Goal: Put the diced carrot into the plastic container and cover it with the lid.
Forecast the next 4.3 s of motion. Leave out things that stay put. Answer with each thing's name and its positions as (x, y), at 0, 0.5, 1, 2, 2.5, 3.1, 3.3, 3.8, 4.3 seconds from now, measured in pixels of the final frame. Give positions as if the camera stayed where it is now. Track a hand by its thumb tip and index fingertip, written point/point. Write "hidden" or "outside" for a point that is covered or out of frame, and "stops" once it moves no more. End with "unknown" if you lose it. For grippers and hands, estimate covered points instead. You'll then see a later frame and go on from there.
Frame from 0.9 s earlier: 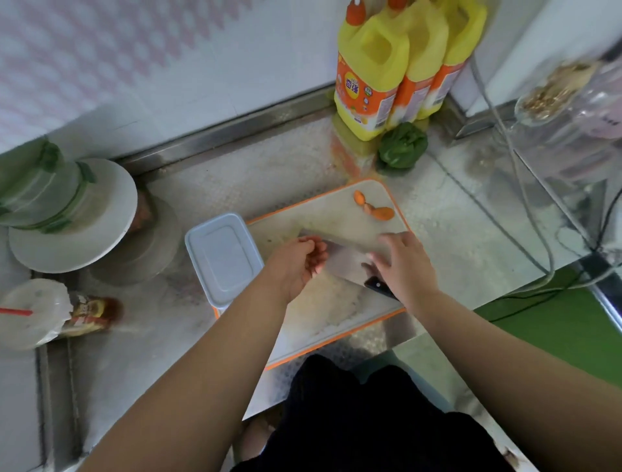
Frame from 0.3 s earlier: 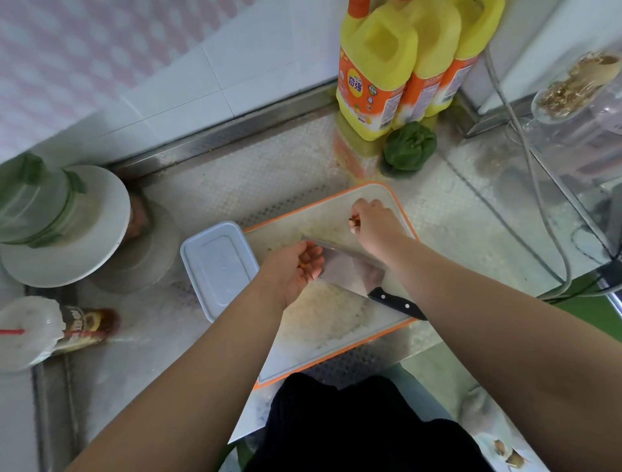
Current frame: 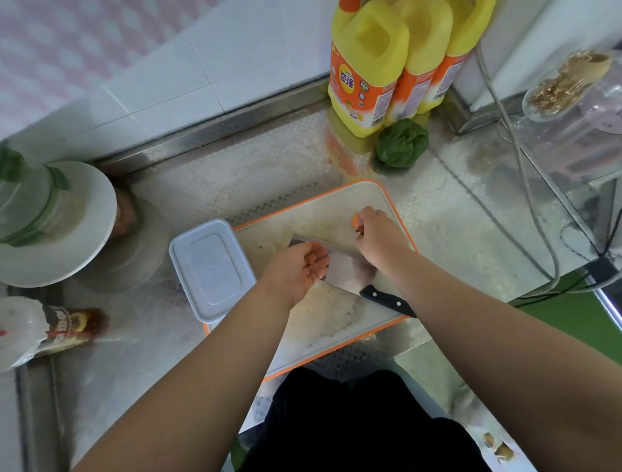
orange carrot end scraps: (357, 223) (315, 270) (307, 280) (285, 312) (277, 319) (301, 317) (304, 327) (257, 450) outside
left hand: (316, 246)/(325, 248) (313, 245)/(328, 253) (298, 253)/(320, 261) (287, 277)/(302, 292) (274, 287)/(296, 298) (292, 288)/(314, 290) (295, 299)/(312, 301) (244, 412)/(259, 419) (224, 470)/(241, 461)
right hand: (363, 231)/(360, 223) (343, 215)/(338, 206) (349, 227)/(349, 221) (304, 384)/(303, 375) (311, 297)/(314, 297) (319, 272)/(317, 287) (318, 280)/(321, 296) (272, 358)/(284, 376) (242, 401)/(251, 419)

